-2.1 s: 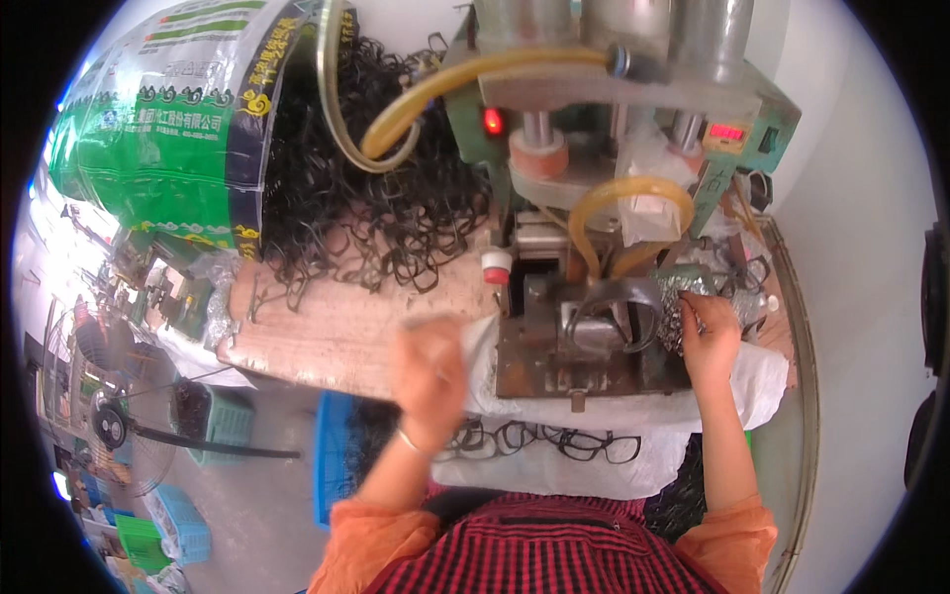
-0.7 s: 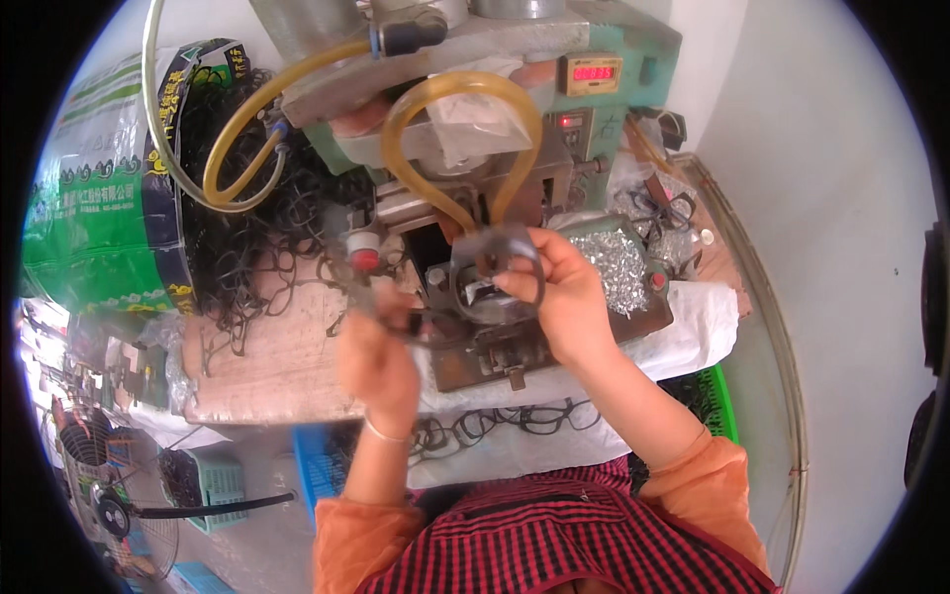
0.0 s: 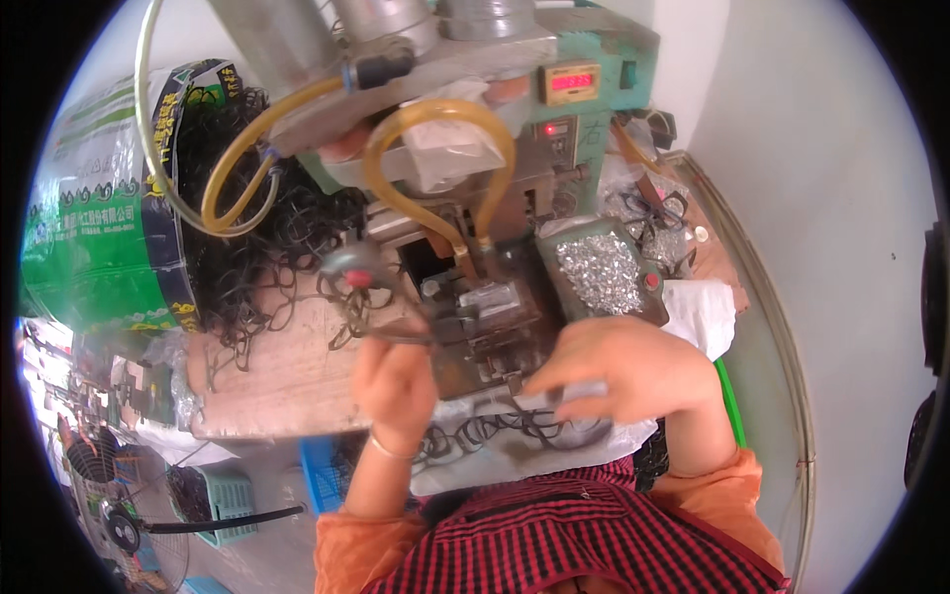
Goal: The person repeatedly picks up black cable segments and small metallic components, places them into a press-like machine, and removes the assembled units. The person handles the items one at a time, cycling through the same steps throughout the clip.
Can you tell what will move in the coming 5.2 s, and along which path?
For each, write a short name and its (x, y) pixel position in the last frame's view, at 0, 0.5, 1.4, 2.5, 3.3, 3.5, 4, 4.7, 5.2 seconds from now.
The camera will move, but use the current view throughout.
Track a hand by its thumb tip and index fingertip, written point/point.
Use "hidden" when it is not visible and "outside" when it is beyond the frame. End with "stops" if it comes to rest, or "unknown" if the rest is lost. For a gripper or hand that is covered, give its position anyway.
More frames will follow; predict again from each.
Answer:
black eyeglass frame: (389, 301) (468, 295) (526, 287) (480, 302) (489, 308) (489, 308) hidden hidden hidden
black eyeglass frame: hidden hidden (298, 237) (349, 326) (332, 340) (359, 376) (274, 547) (471, 302) (492, 298)
left hand: (416, 328)/(419, 314) (492, 317)/(492, 323) (325, 254)/(314, 260) (373, 350)/(362, 330) (405, 364)/(383, 335) (412, 391)/(396, 371) (296, 553)/(285, 536) (485, 327)/(497, 314) (336, 322)/(330, 318)
right hand: (561, 385)/(559, 366) (611, 274)/(612, 268) (623, 284)/(625, 274) (516, 291)/(507, 256) (606, 268)/(606, 262) (611, 270)/(610, 264) (629, 289)/(626, 281) (636, 256)/(634, 249) (626, 276)/(626, 267)

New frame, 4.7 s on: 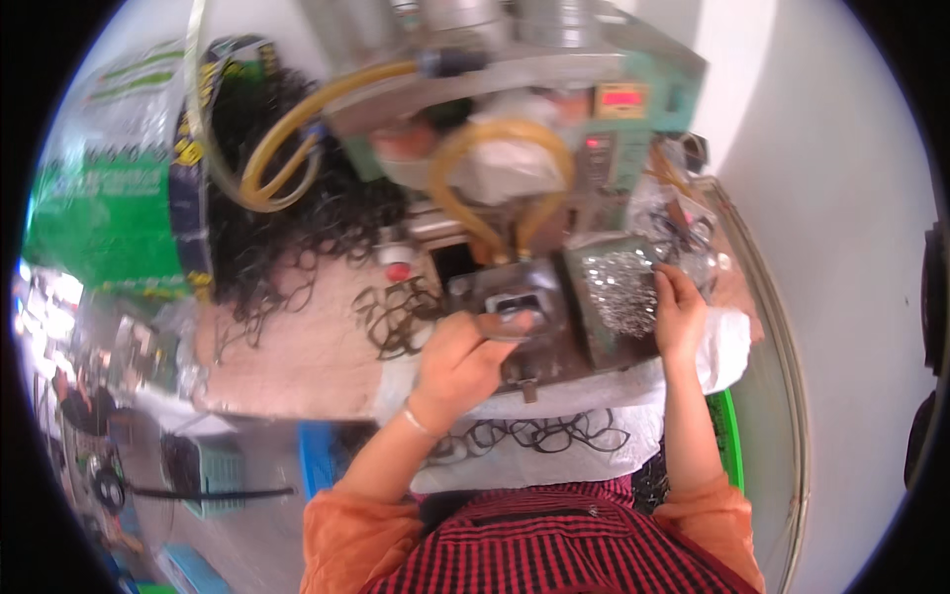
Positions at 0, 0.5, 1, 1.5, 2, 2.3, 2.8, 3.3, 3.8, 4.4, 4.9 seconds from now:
black eyeglass frame: (508, 301) (529, 299) (529, 299) (523, 291) hidden hidden hidden hidden hidden hidden hidden
black eyeglass frame: hidden (358, 312) (393, 345) (414, 277) (416, 398) (516, 286) (539, 296) (527, 300) (527, 300) (566, 323) (498, 436)
black eyeglass frame: hidden hidden hidden hidden hidden hidden hidden (359, 293) (349, 316) (251, 482) (461, 297)
left hand: (514, 329)/(528, 317) (358, 306)/(352, 302) (396, 375)/(396, 346) (418, 322)/(426, 307) (377, 380)/(373, 386) (514, 322)/(522, 321) (497, 341)/(508, 329) (339, 276)/(343, 275) (338, 304)/(343, 303) (230, 445)/(226, 439) (471, 346)/(488, 343)
right hand: (664, 275)/(663, 268) (652, 294)/(653, 285) (674, 333)/(675, 321) (549, 285)/(563, 249) (557, 307)/(554, 265) (628, 299)/(631, 290) (648, 286)/(650, 281) (636, 293)/(637, 284) (627, 313)/(627, 302) (527, 293)/(535, 253) (639, 324)/(646, 312)

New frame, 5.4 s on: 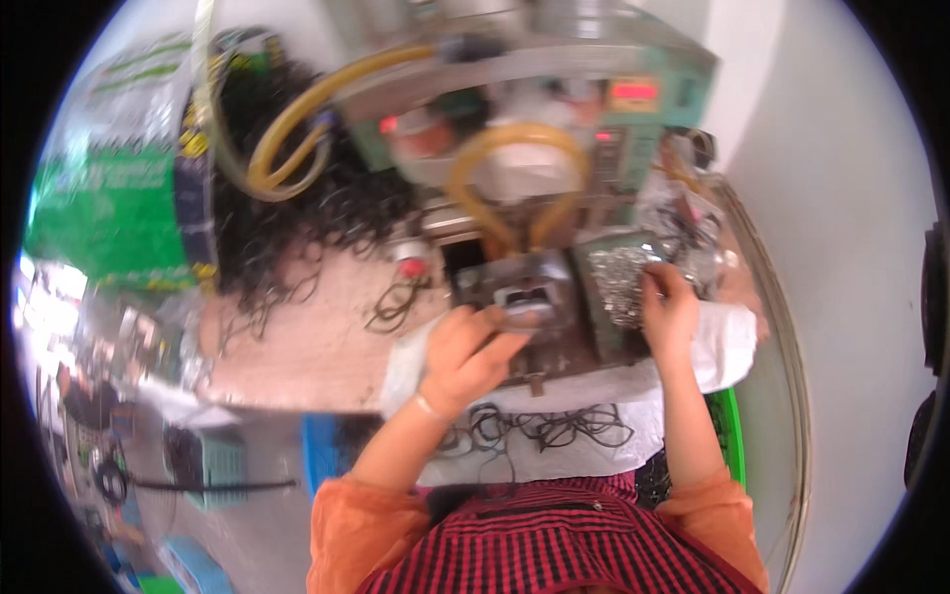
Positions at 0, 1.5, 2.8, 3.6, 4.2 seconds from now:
black eyeglass frame: (393, 304) (394, 327) (542, 291) (529, 302) (523, 287)
black eyeglass frame: hidden (400, 307) (400, 307) (398, 337) (409, 287)
left hand: (513, 328)/(525, 326) (413, 378)/(403, 352) (491, 332)/(511, 325) (384, 343)/(387, 340) (430, 325)/(433, 315)
right hand: (652, 278)/(651, 271) (559, 284)/(567, 253) (641, 284)/(647, 277) (656, 306)/(659, 299) (544, 287)/(558, 254)

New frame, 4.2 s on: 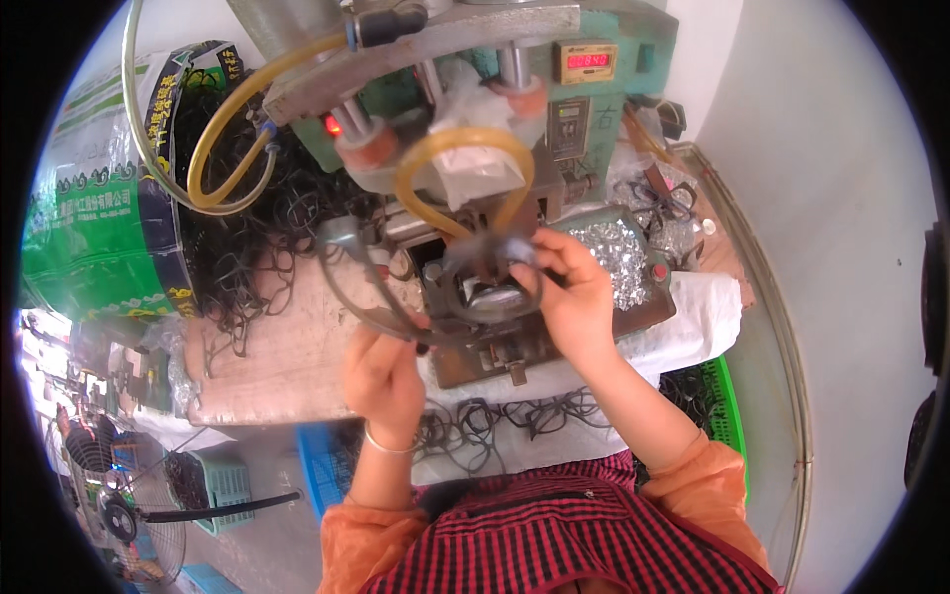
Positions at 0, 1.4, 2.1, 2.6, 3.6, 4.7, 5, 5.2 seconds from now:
black eyeglass frame: (374, 290) (508, 280) (505, 287) (490, 281) hidden hidden hidden hidden
black eyeglass frame: hidden hidden (365, 291) (385, 353) (475, 268) (496, 284) stops
black eyeglass frame: hidden hidden hidden (312, 304) (312, 304) (293, 306) (286, 347) (330, 339)
left hand: (397, 327)/(398, 316) (455, 332)/(461, 320) (361, 298)/(368, 278) (373, 347)/(380, 342) (484, 307)/(493, 297) (294, 299)/(300, 293) (304, 344)/(307, 337) (328, 358)/(335, 344)
right hand: (512, 274)/(522, 239) (615, 266)/(618, 261) (654, 292)/(654, 285) (517, 271)/(526, 235) (615, 291)/(625, 281) (608, 260)/(609, 251) (663, 306)/(663, 295) (606, 297)/(603, 281)

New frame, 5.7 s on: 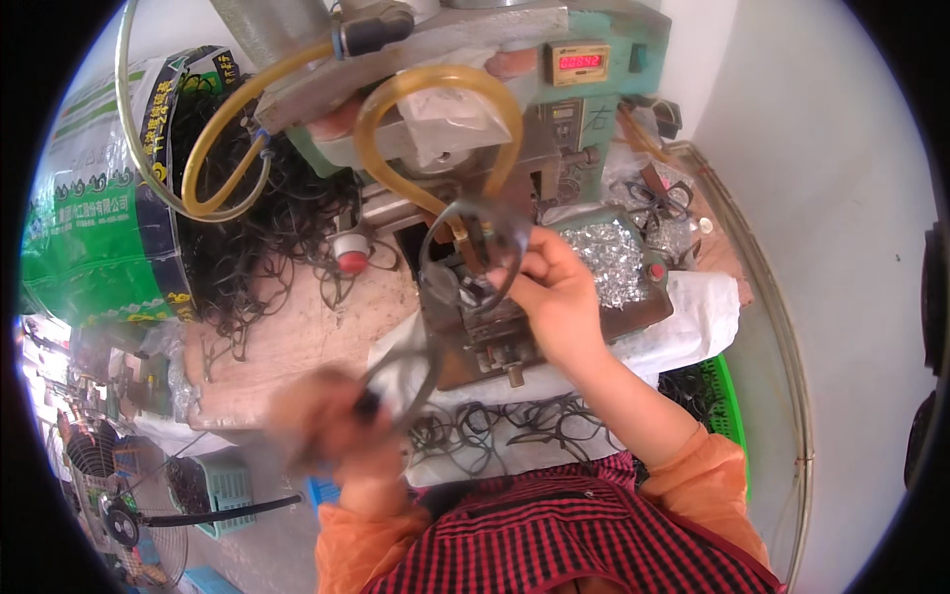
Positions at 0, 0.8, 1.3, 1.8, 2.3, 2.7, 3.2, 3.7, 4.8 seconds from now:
black eyeglass frame: (371, 401) (469, 284) (502, 287) (502, 287) (482, 284) (460, 384) hidden hidden hidden
black eyeglass frame: hidden hidden (324, 263) (359, 311) (366, 274) (282, 515) (472, 277) (498, 280) (478, 284)
black eyeglass frame: hidden hidden hidden hidden (355, 313) (355, 313) (355, 313) (355, 313) (372, 290)
left hand: (354, 389)/(333, 389) (475, 316)/(481, 313) (342, 255)/(335, 262) (351, 320)/(353, 320) (384, 329)/(394, 318) (244, 514)/(243, 476) (467, 314)/(478, 309) (475, 332)/(478, 320) (404, 334)/(406, 324)
right hand: (496, 276)/(505, 233) (610, 256)/(614, 251) (618, 256)/(617, 246) (649, 297)/(649, 289) (512, 272)/(511, 256) (499, 291)/(497, 242) (605, 270)/(610, 262) (619, 254)/(621, 246) (517, 271)/(521, 239)

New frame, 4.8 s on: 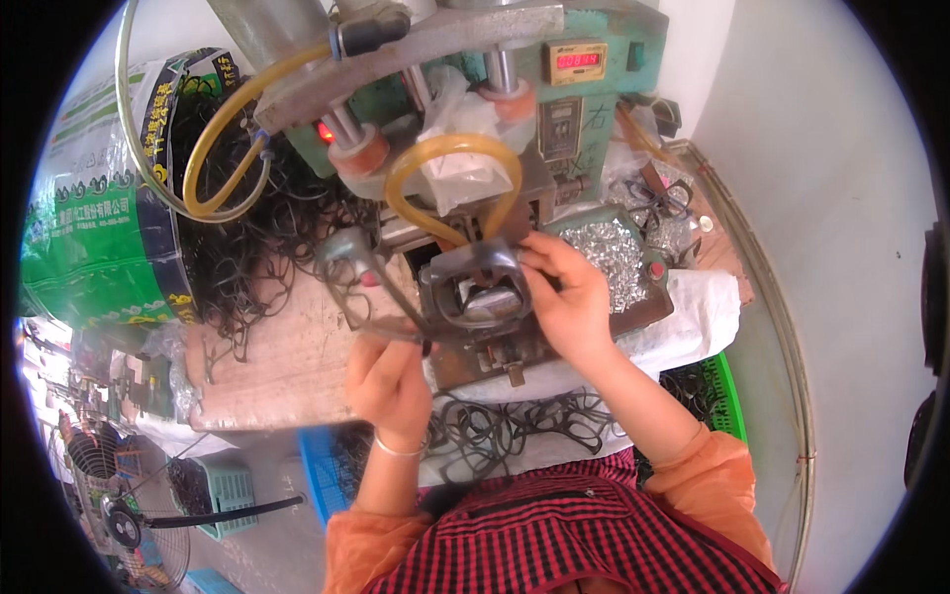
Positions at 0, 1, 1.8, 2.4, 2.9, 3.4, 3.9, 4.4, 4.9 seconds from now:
black eyeglass frame: (371, 290) (478, 281) (481, 284) (481, 284) (478, 285) hidden hidden hidden hidden
black eyeglass frame: hidden (358, 298) (358, 308) (346, 328) (348, 309) (341, 491) (474, 277) (504, 286) (504, 286)
left hand: (403, 334)/(406, 324) (477, 314)/(485, 312) (358, 299)/(343, 305) (345, 338)/(352, 339) (370, 359)/(362, 319) (355, 496)/(349, 491) (471, 310)/(488, 299) (382, 338)/(378, 326) (370, 281)/(366, 270)
right hand: (517, 270)/(521, 238) (605, 268)/(612, 258) (611, 258)/(610, 249) (546, 282)/(543, 263) (491, 271)/(494, 231) (637, 309)/(650, 287) (617, 253)/(620, 246) (615, 244)/(616, 236) (648, 276)/(649, 267)

